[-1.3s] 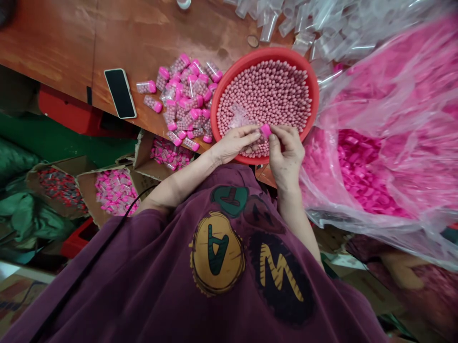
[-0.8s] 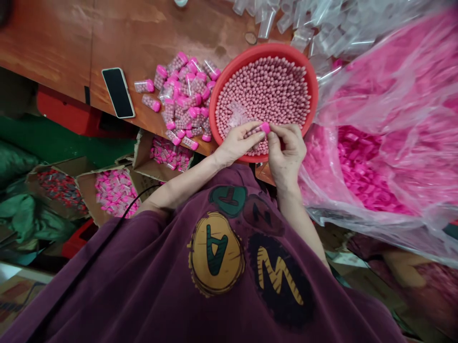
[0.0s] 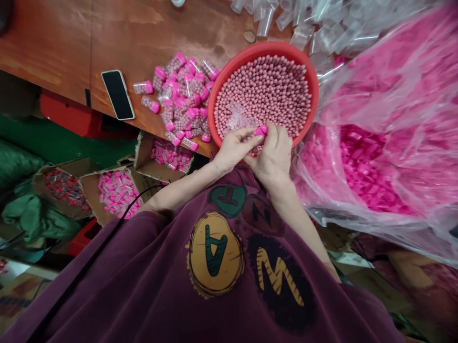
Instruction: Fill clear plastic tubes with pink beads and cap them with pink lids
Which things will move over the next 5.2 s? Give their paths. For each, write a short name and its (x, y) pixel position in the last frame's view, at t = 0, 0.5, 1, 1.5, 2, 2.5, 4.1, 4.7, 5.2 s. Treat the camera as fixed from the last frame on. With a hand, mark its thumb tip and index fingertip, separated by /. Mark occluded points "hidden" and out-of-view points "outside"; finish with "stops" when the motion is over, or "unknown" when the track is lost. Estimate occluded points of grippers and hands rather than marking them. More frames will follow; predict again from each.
clear plastic tube: (250, 136) (246, 135) (244, 140) (246, 144) (243, 141) (237, 147) hidden hidden hidden
pink lid: (260, 131) (257, 127) (251, 133) (251, 136) (252, 133) (241, 140) hidden hidden hidden
clear plastic tube: hidden hidden hidden hidden hidden hidden hidden (274, 117) (283, 126)
pink lid: hidden hidden hidden hidden hidden hidden hidden (354, 158) (311, 150)
left hand: (267, 134)/(264, 133) (260, 134)/(261, 128) (256, 133)/(254, 136) (251, 133)/(253, 137) (249, 132)/(251, 137) (245, 139)/(244, 146) (269, 118)/(270, 115) (284, 131)/(287, 113) (287, 130)/(296, 122)
right hand: (241, 148)/(258, 123) (240, 142)/(254, 120) (234, 144)/(248, 133) (231, 149)/(247, 135) (232, 150)/(246, 122) (227, 150)/(238, 140) unknown

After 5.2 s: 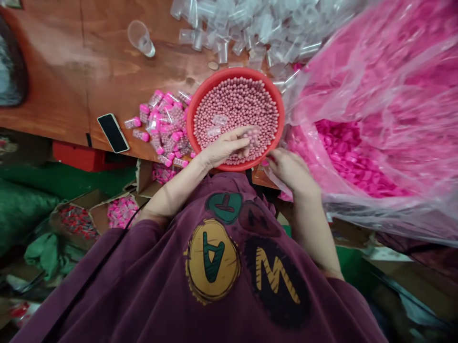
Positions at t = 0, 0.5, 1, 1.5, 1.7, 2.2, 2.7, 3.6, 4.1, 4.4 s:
clear plastic tube: (250, 135) (228, 134) (227, 132) (227, 134) (228, 137) (229, 142) (230, 145) (229, 146) (226, 146) (225, 144)
pink lid: (290, 149) (247, 150) (231, 123) (234, 126) (235, 130) (237, 137) (237, 140) stops
left hand: (253, 139)/(260, 130) (226, 127)/(237, 126) (229, 134)/(237, 125) (232, 130)/(239, 128) (233, 132)/(239, 132) (238, 138)/(242, 140) (236, 138)/(241, 143) (240, 146)/(242, 143) (238, 143)/(239, 145) (236, 140)/(236, 139)
right hand: (268, 160)/(265, 157) (243, 151)/(244, 147) (231, 128)/(229, 124) (238, 130)/(235, 123) (238, 133)/(233, 129) (239, 143)/(233, 139) (238, 142)/(235, 139) (239, 143)/(235, 140) (236, 152)/(232, 141) (239, 145)/(245, 130)

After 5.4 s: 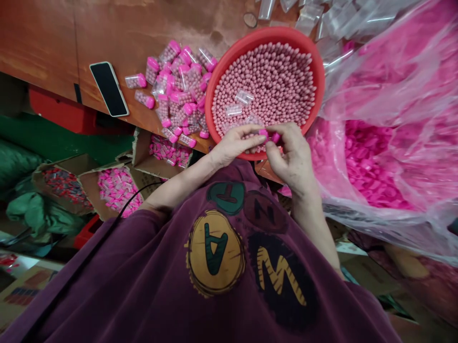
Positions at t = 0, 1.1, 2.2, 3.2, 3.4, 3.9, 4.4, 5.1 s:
clear plastic tube: (253, 137) (254, 135) (255, 144) (253, 140) (250, 140) (256, 141) (235, 138) hidden
pink lid: (264, 134) (267, 127) (269, 139) (261, 133) (255, 134) (262, 127) (231, 128) hidden
left hand: (269, 135)/(267, 134) (266, 135)/(267, 125) (272, 146)/(273, 140) (270, 137)/(265, 139) (258, 145)/(255, 132) (256, 129)/(264, 136) unknown
right hand: (265, 141)/(260, 131) (249, 144)/(267, 113) (276, 139)/(271, 128) (243, 153)/(257, 125) (243, 149)/(254, 125) (243, 148)/(261, 121) (231, 144)/(238, 127) (259, 117)/(264, 114)

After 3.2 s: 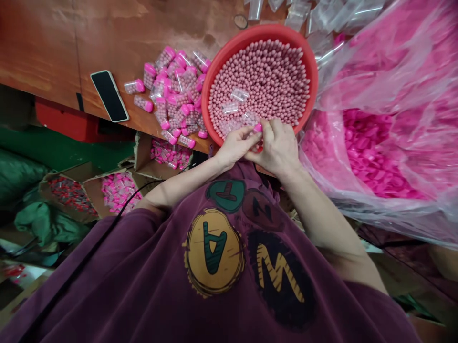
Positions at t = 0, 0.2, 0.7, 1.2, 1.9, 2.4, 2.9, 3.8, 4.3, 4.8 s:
clear plastic tube: (251, 135) (248, 136) (254, 136) (233, 135) hidden hidden hidden hidden hidden hidden
pink lid: (258, 128) (252, 130) (259, 122) (229, 126) hidden hidden hidden hidden hidden hidden
clear plastic tube: hidden hidden hidden hidden hidden hidden (276, 109) (255, 122) (249, 122) (253, 119)
left hand: (267, 130)/(263, 134) (257, 141)/(253, 127) (253, 124)/(261, 130) unknown
right hand: (242, 149)/(254, 121) (241, 146)/(250, 121) (242, 144)/(257, 116) (229, 142)/(236, 124) (256, 114)/(260, 110) (364, 142)/(364, 141) unknown

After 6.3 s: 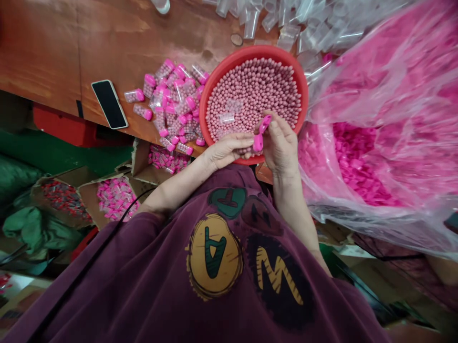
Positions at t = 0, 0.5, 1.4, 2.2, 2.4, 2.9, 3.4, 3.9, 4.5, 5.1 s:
clear plastic tube: (247, 147) (258, 141) (233, 132) hidden hidden hidden hidden hidden hidden hidden
pink lid: (258, 143) (261, 130) (225, 125) hidden hidden hidden hidden hidden hidden hidden
clear plastic tube: hidden hidden hidden hidden hidden (257, 120) hidden hidden (265, 126) (251, 129)
pink lid: hidden hidden hidden hidden hidden hidden hidden hidden (334, 138) (262, 123)
left hand: (260, 139)/(256, 143) (260, 131)/(261, 135) (222, 129)/(226, 129) (243, 105)/(247, 110) (247, 112)/(255, 115) (256, 123)/(265, 113) (247, 112)/(247, 107) (257, 119)/(262, 117) (267, 118)/(273, 124) (255, 128)/(259, 130)
right hand: (267, 125)/(257, 115) (240, 148)/(257, 120) (228, 137)/(236, 117) (258, 117)/(261, 117) (267, 130)/(266, 129) (274, 130)/(270, 128) (318, 150)/(311, 147) (334, 151)/(351, 147) (329, 138)/(334, 128) (266, 127)/(260, 120)

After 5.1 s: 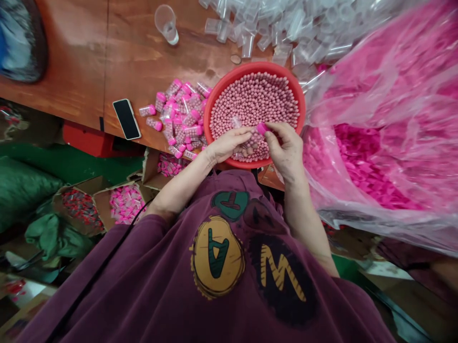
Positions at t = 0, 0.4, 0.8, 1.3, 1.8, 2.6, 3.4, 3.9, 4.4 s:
clear plastic tube: (252, 134) (250, 137) (249, 137) (249, 137) (250, 137) (252, 138) (247, 141) (250, 147) (196, 126)
pink lid: (261, 128) (266, 127) (265, 134) (260, 134) (264, 131) (262, 134) (257, 137) (256, 140) (202, 119)
left hand: (255, 133)/(259, 135) (249, 133)/(258, 134) (250, 135)/(257, 135) (251, 135)/(256, 135) (251, 134)/(256, 135) (260, 133)/(264, 135) (259, 138)/(260, 135) (261, 141)/(263, 141) (207, 123)/(207, 119)
right hand: (264, 132)/(259, 126) (268, 130)/(264, 122) (259, 136)/(263, 122) (262, 139)/(257, 130) (270, 136)/(267, 127) (264, 138)/(257, 133) (247, 149)/(254, 131) (241, 153)/(254, 135) (234, 133)/(239, 124)

